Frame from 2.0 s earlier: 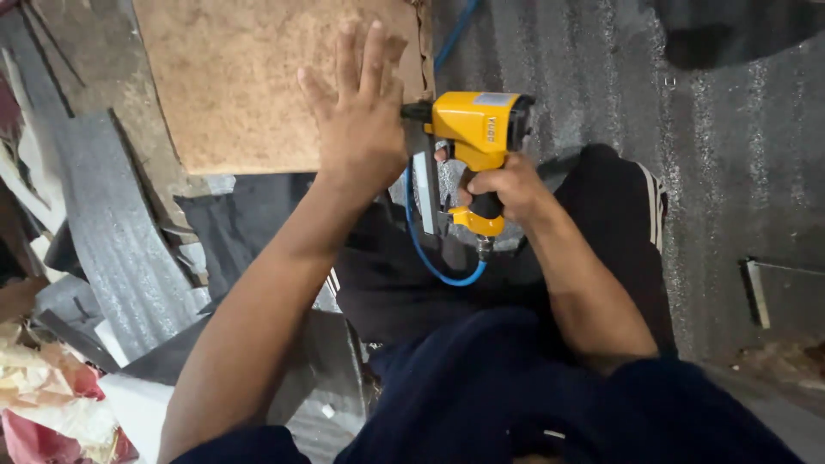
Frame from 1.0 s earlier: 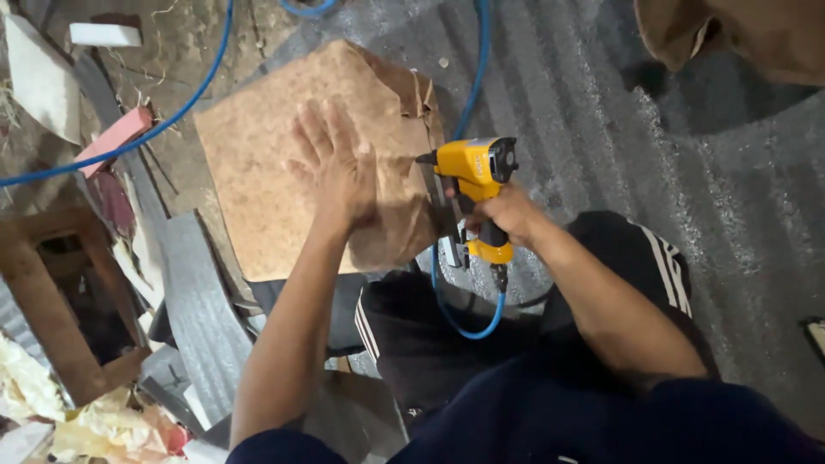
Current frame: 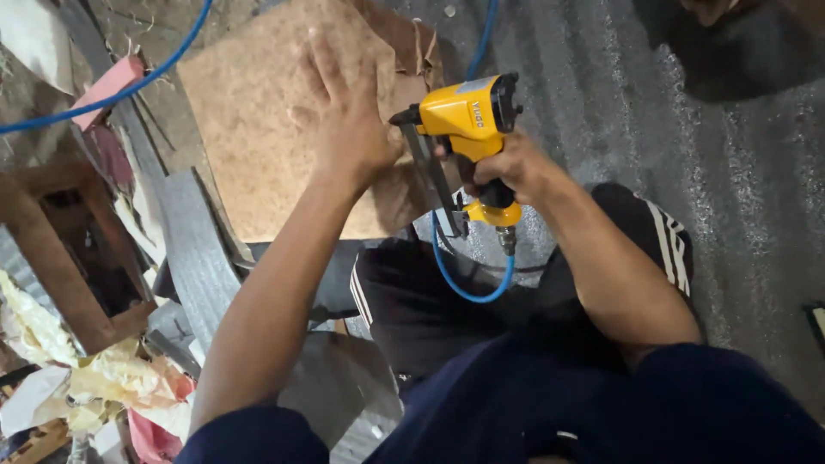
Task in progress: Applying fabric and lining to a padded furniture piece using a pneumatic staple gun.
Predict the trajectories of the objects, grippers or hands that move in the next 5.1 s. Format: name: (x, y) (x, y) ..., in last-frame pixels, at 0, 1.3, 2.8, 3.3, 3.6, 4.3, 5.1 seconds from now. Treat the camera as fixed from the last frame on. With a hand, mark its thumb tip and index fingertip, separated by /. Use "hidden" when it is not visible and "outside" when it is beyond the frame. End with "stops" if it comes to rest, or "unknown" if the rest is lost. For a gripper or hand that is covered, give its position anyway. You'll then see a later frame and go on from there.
yellow pneumatic staple gun: (470, 139) (580, 169) (551, 199) stops
tan upholstered cube: (303, 126) (332, 159) (189, 293) (32, 328) (32, 328) (32, 328) hidden
black lining sheet: hidden hidden (266, 314) (257, 295) (157, 260) (141, 207) (307, 136)
crumpled black lining fabric: (322, 284) (322, 284) (322, 284) (194, 335) (52, 355) (225, 305) (183, 316)
blue air hose: (477, 299) (485, 330) (336, 74) stops
left hand: (393, 139)/(368, 57) (431, 33)/(408, 26) (317, 272)/(288, 247) (304, 258)/(303, 252) (101, 261)/(85, 243) (263, 316)/(261, 320) (336, 188)/(298, 138)
right hand: (478, 179)/(447, 141) (584, 172)/(575, 163) (473, 102)/(485, 59) (639, 89)/(680, 32) (515, 126)/(535, 62) (292, 53)/(271, 47) outside

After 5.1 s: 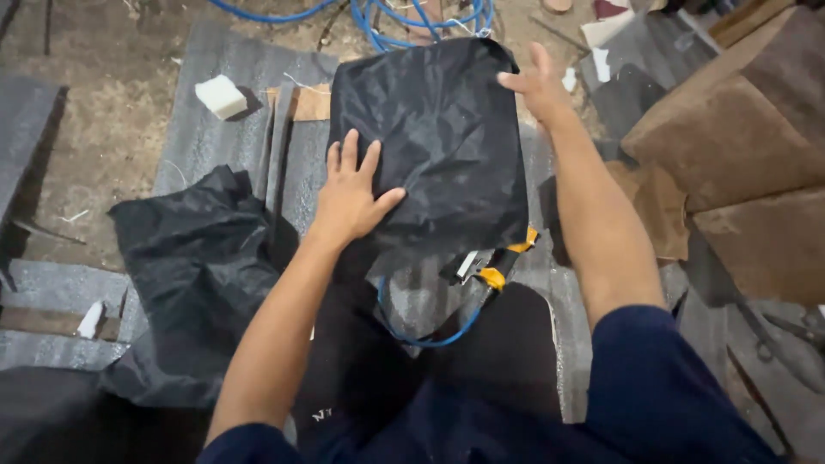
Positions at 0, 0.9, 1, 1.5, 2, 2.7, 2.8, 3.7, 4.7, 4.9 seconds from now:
tan upholstered cube: hidden (418, 212) (414, 213) (385, 206) (440, 165) stops
black lining sheet: (432, 148) (396, 288) (397, 289) (417, 267) (422, 258) (435, 266) (433, 268) (415, 268) (423, 263) (426, 257)
left hand: (401, 196)/(375, 143) (290, 305)/(315, 306) (285, 311)/(306, 304) (332, 202)/(313, 167) (398, 162)/(398, 122) (504, 186)/(508, 168) (500, 189)/(503, 176) (469, 147)/(468, 143) (475, 159)/(467, 135) (470, 161)/(471, 143)
right hand: (507, 78)/(535, 44) (506, 261)/(477, 265) (511, 271)/(496, 260) (537, 146)/(522, 146) (498, 171)/(500, 171) (515, 173)/(511, 177) (517, 174)/(511, 183) (470, 296)/(462, 277) (463, 225)/(490, 170) (463, 220)/(492, 165)

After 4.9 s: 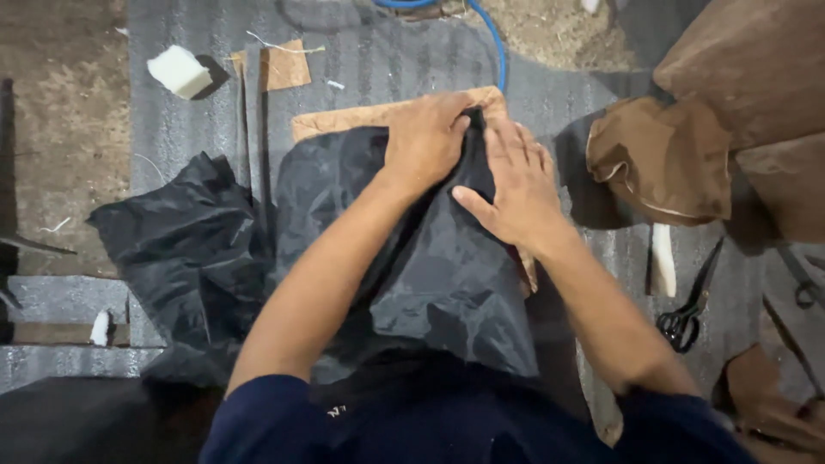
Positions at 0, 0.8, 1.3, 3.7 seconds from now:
yellow pneumatic staple gun: (541, 228) (541, 228) (541, 228) (716, 234)
blue air hose: (498, 45) (498, 45) (498, 45) (552, 350)
left hand: (467, 121)/(467, 99) (365, 122)/(363, 106) (474, 150)/(480, 102) unknown
right hand: (459, 193)/(492, 125) (487, 116)/(489, 109) (480, 108)/(482, 96) (666, 258)/(666, 249)

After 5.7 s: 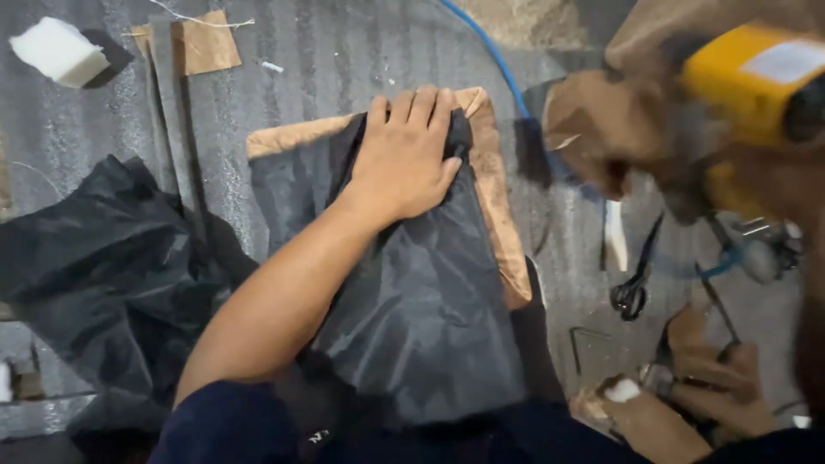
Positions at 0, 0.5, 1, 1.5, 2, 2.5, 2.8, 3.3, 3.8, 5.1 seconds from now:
yellow pneumatic staple gun: hidden (583, 127) (539, 117) (546, 142) (558, 139) (623, 215) (642, 249) (610, 275) (570, 226) (557, 146)
black lining sheet: (393, 271) (381, 245) (383, 239) (405, 257) (402, 249) (290, 174) stops
blue air hose: hidden (619, 309) (603, 306) (589, 341) (585, 327) (514, 89) (601, 379) (525, 347) (547, 311) (503, 293)
strip of staples: (593, 333) (593, 333) (593, 333) (593, 333) (593, 333) (593, 333) (593, 333) (593, 333) hidden (620, 245)
left hand: (453, 163)/(438, 88) (463, 145)/(443, 72) (469, 148)/(447, 73) (347, 152)/(337, 120) (383, 156)/(366, 108) (459, 164)/(455, 89) (587, 332)/(565, 315) (573, 354)/(550, 296) (542, 242)/(540, 239) (544, 203)/(532, 188)

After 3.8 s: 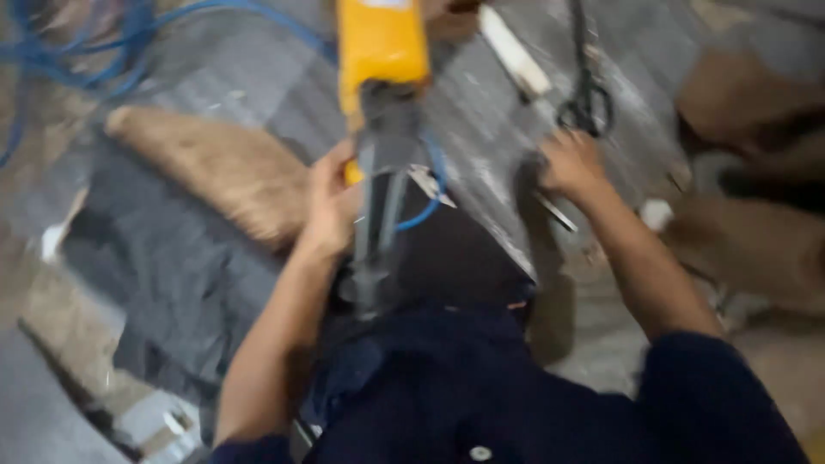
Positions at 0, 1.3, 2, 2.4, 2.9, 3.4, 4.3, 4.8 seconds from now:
yellow pneumatic staple gun: (383, 116) (261, 81) (308, 68) (225, 23) (39, 38) (73, 50) (89, 36) (111, 26)
black lining sheet: (174, 284) (174, 284) (174, 284) (174, 284) (196, 228) (203, 225) (200, 224) (185, 227)
blue air hose: (432, 206) (372, 227) (413, 285) (353, 317) (243, 258) (262, 241) (326, 252) (352, 244)
left hand: (361, 158)/(374, 149) (308, 136)/(301, 127) (339, 143)/(367, 137) (58, 156)/(53, 143) (134, 126)/(69, 86) (148, 124)/(68, 82) (61, 219)/(57, 215) (54, 227)/(44, 220)
right hand: (538, 166)/(538, 138) (322, 171)/(332, 130) (416, 98)/(381, 54) (268, 93)/(210, 11) (78, 78)/(38, 48) (105, 84)/(91, 71) (129, 71)/(104, 60) (149, 62)/(130, 52)

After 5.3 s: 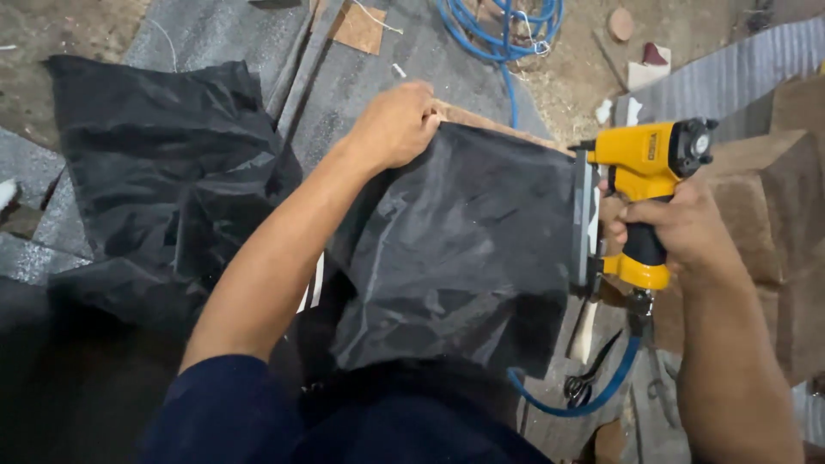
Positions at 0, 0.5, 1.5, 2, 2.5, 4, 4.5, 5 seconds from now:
yellow pneumatic staple gun: (638, 187) (530, 135) (654, 164) (633, 173) (612, 152) (621, 369) stops
black lining sheet: (462, 251) (439, 255) (474, 243) (480, 244) (481, 246) (503, 220) (540, 203) (499, 205)
blue air hose: (574, 412) (564, 381) (639, 384) (651, 374) (646, 363) (717, 382) stops
left hand: (436, 116)/(429, 116) (440, 114)/(430, 113) (521, 209)/(537, 137) (514, 238)/(530, 176) (511, 235)/(506, 195) (541, 339)/(552, 290) (510, 268)/(530, 241) (562, 280)/(584, 240)
right hand: (617, 213)/(608, 181) (524, 162)/(503, 133) (634, 187)/(625, 158) (627, 201)/(615, 177) (606, 182)/(590, 154) (566, 277)/(569, 281) (590, 269)/(603, 268) (571, 277)/(582, 258)

